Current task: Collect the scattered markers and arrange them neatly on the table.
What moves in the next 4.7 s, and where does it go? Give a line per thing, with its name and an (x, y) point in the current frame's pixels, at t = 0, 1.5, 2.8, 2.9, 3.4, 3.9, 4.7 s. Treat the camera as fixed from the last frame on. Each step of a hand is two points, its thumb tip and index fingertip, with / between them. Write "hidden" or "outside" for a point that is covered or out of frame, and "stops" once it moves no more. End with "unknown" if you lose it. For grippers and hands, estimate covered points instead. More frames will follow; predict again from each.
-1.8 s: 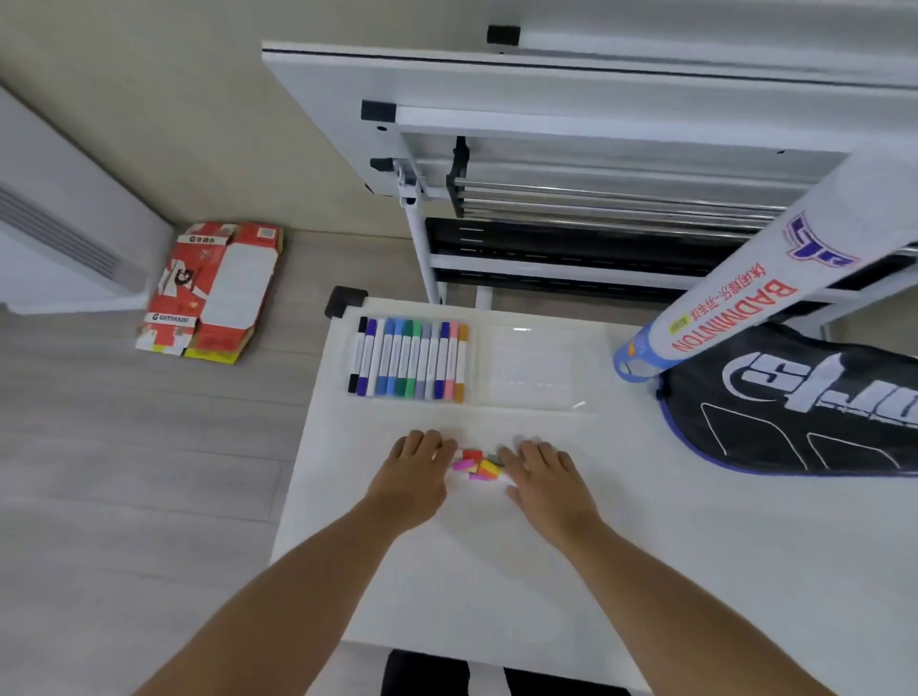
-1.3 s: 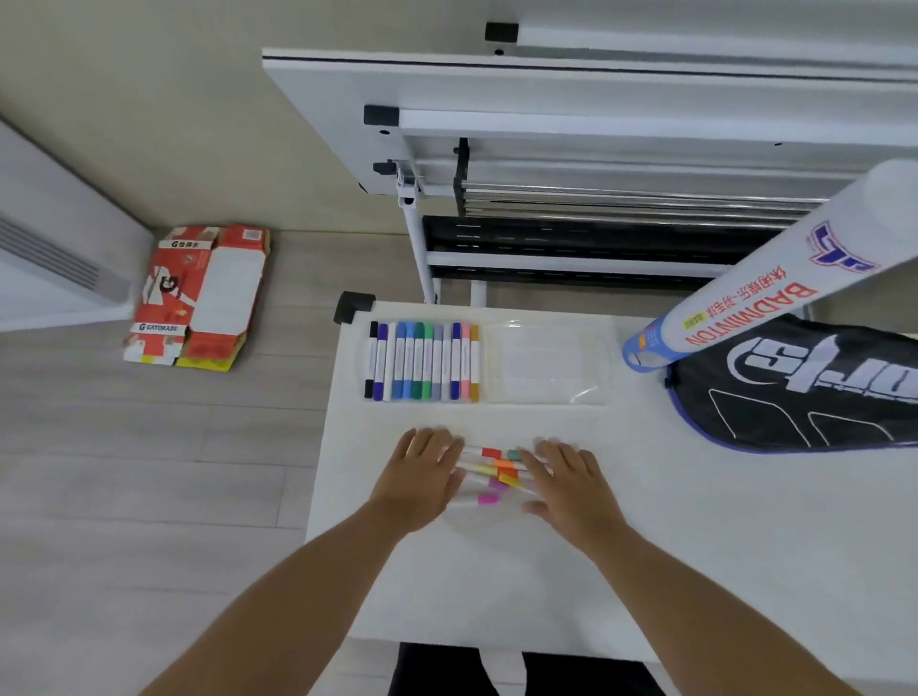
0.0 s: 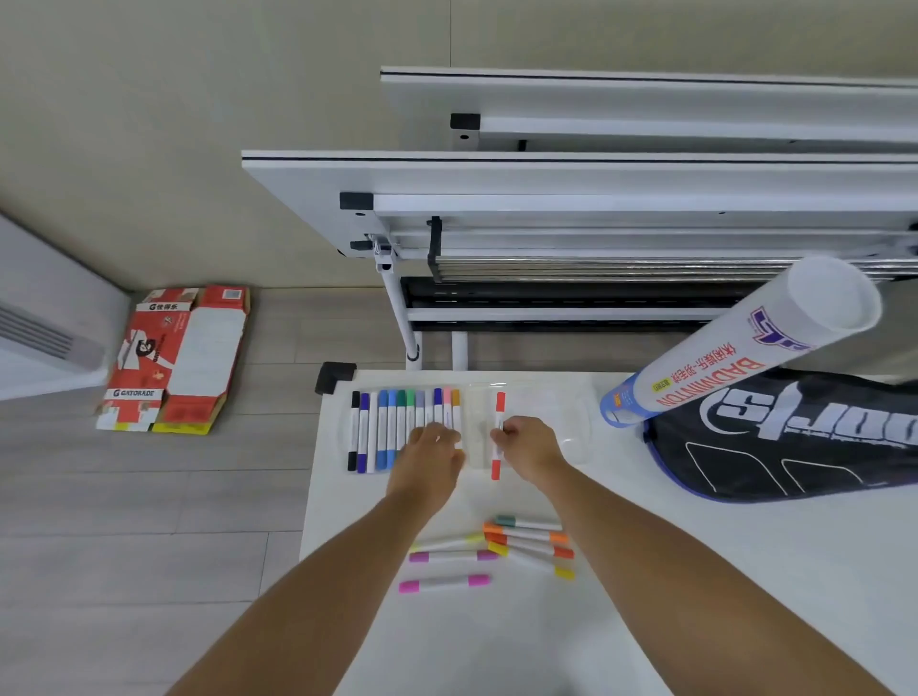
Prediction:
red-capped marker: (498, 435) (474, 427) stops
green-capped marker: (529, 524) (529, 524) (519, 462) (510, 446) (488, 415) (484, 426) (484, 427)
left hand: (461, 450)/(458, 432) (444, 481)/(450, 452) (446, 482)/(447, 466) (443, 472)/(445, 458) (442, 456)/(449, 430) (442, 459)/(448, 429) (446, 503)/(454, 473)
right hand: (496, 428)/(501, 448) (505, 473)/(516, 484) (522, 487)/(536, 488) (516, 473)/(529, 470) (483, 420)/(492, 428) (483, 424)/(495, 434) (515, 492)/(520, 503)

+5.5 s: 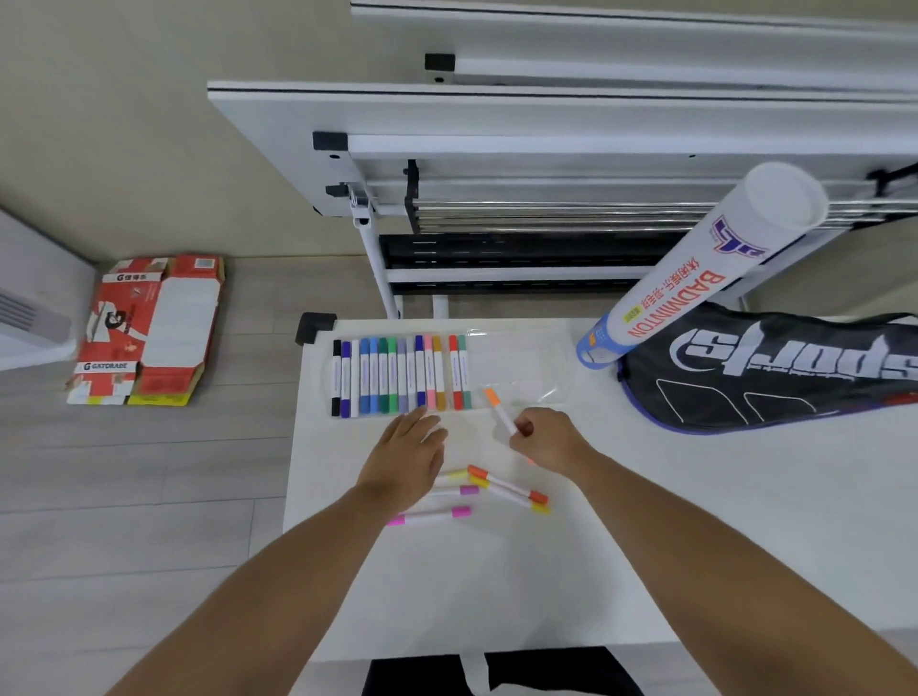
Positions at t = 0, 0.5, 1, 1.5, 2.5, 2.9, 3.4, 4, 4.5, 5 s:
light orange-capped marker: (508, 422) (497, 387) (476, 368) stops
dark orange-capped marker: (508, 485) (508, 485) (508, 485) (508, 485) (508, 485) (498, 475) (501, 467) (486, 369) stops
left hand: (439, 446)/(441, 434) (436, 415)/(440, 396) (436, 405)/(441, 378) (435, 403)/(440, 377) (433, 432)/(442, 403) (438, 441)/(446, 415) (438, 436)/(445, 413) (439, 409)/(446, 382) (439, 411)/(445, 382) (436, 433)/(443, 405)
right hand: (514, 439)/(523, 442) (505, 393)/(506, 406) (480, 364)/(482, 376) (481, 365)/(485, 378) (506, 440)/(509, 449) (509, 478)/(512, 480) (507, 469)/(508, 466) (482, 367)/(491, 370) (483, 365)/(494, 374) (488, 457)/(503, 465)

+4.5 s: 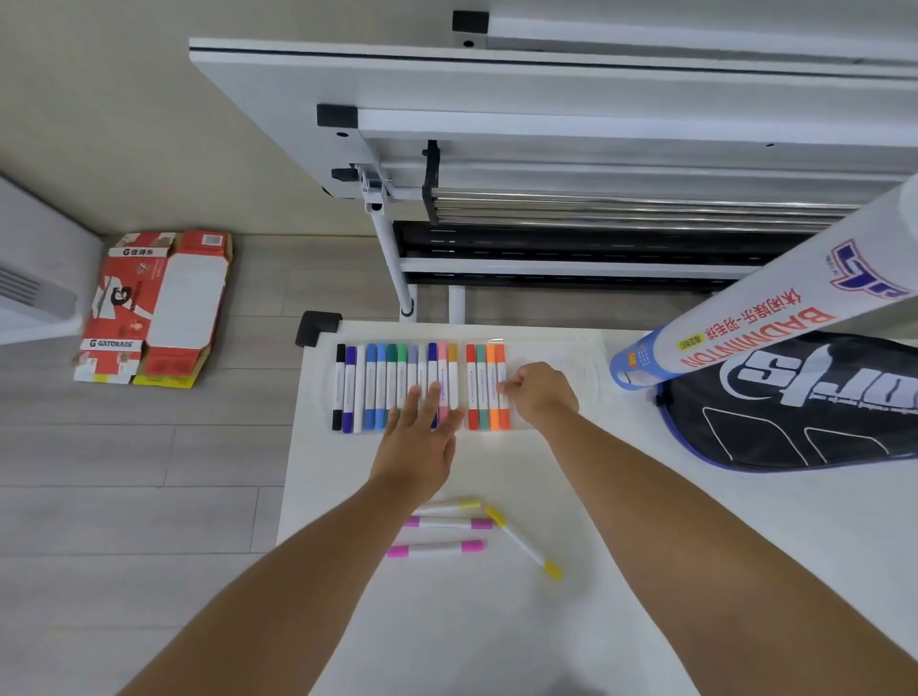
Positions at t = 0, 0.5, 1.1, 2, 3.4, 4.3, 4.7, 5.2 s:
golden yellow-capped marker: (524, 542) (524, 542) (521, 506) (514, 387) stops
pale yellow-capped marker: (440, 507) (440, 507) (440, 507) (440, 507) (429, 513) (539, 419) (540, 393) (525, 387)
left hand: (451, 434)/(459, 400) (447, 462)/(456, 428) (451, 468)/(459, 437) (455, 438)/(464, 405) (358, 498)/(365, 465) (467, 429)/(474, 401) (470, 421)/(478, 390) (468, 424)/(476, 389)
right hand: (502, 382)/(514, 393) (505, 493)/(521, 503) (517, 511)/(536, 521) (515, 383)/(523, 396) (453, 514)/(441, 497) (546, 423)/(533, 434) (545, 393)/(542, 408) (534, 384)/(534, 398)

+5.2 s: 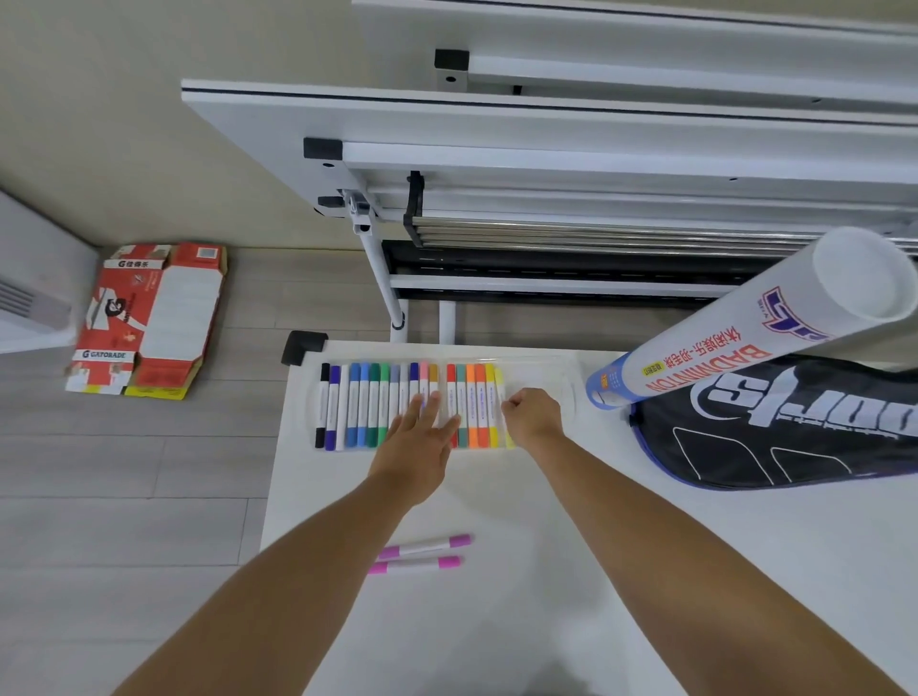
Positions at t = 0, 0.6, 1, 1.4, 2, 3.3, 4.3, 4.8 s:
purple-capped marker: (425, 547) (425, 547) (425, 547) (425, 547) (421, 547) (512, 405) stops
left hand: (447, 441)/(456, 408) (446, 442)/(456, 406) (447, 443)/(456, 407) (444, 442)/(455, 411) (344, 507)/(358, 474) (457, 453)/(467, 419) (376, 510)/(388, 477) (343, 544)/(357, 510)
right hand: (511, 403)/(512, 417) (506, 393)/(508, 410) (504, 392)/(509, 404) (507, 393)/(513, 404) (441, 549)/(431, 547) (510, 397)/(523, 408) (433, 553)/(442, 539) (410, 569)/(418, 552)

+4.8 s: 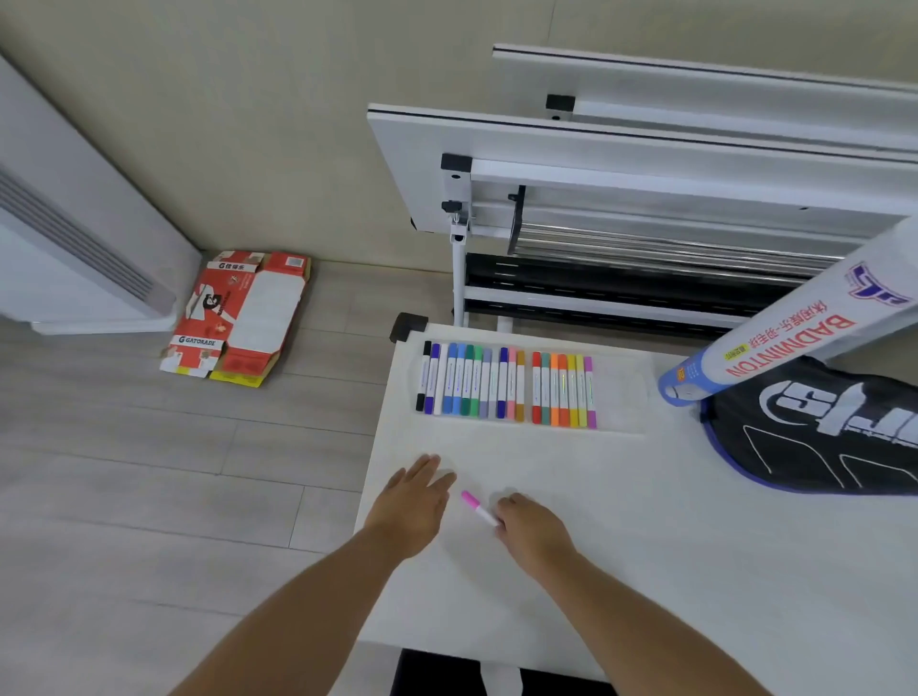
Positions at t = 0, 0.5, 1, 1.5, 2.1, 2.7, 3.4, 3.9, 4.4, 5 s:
pink-capped marker: (492, 518) (586, 439) (630, 408) (621, 395) (614, 393) (602, 381) (604, 385) (609, 385) (593, 394) (593, 394)
clear plastic marker case: (528, 387) (528, 387) (528, 387) (528, 387) (528, 387) (528, 387) (528, 387) (528, 387) (528, 387) (495, 384)
left hand: (441, 488)/(452, 464) (503, 447)/(510, 422) (555, 419)/(560, 398) (553, 417)/(560, 394) (550, 418)/(556, 395) (545, 423)/(554, 394) (546, 421)/(556, 394) (549, 422)/(554, 398) (439, 393)/(426, 375) (399, 339)/(401, 346)
right hand: (495, 522)/(501, 511) (585, 446)/(589, 456) (635, 417)/(620, 421) (607, 408)/(613, 406) (610, 405)/(611, 412) (596, 388)/(606, 398) (592, 393)/(618, 401) (601, 393)/(615, 402) (636, 415)/(655, 397) (621, 434)/(609, 430)

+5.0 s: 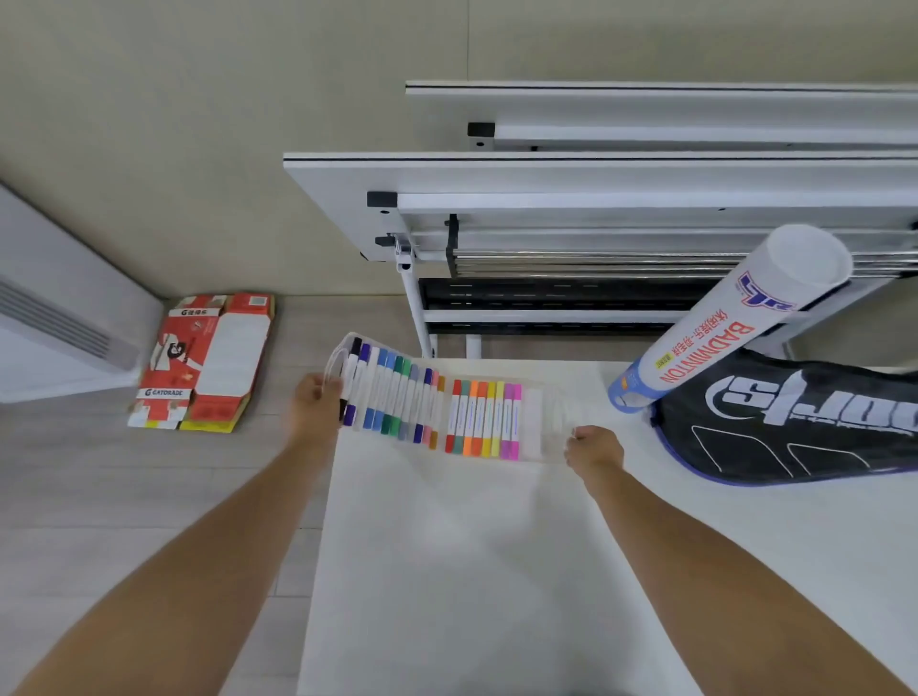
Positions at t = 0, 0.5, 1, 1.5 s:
clear plastic marker case: (443, 413) (499, 404) (508, 412) (459, 402)
left hand: (336, 381)/(339, 388) (514, 402)/(504, 356) (499, 425)/(489, 400) (441, 425)/(428, 394)
right hand: (573, 449)/(562, 445) (552, 452)/(554, 427) (555, 433)/(561, 437) (517, 413)/(519, 428)

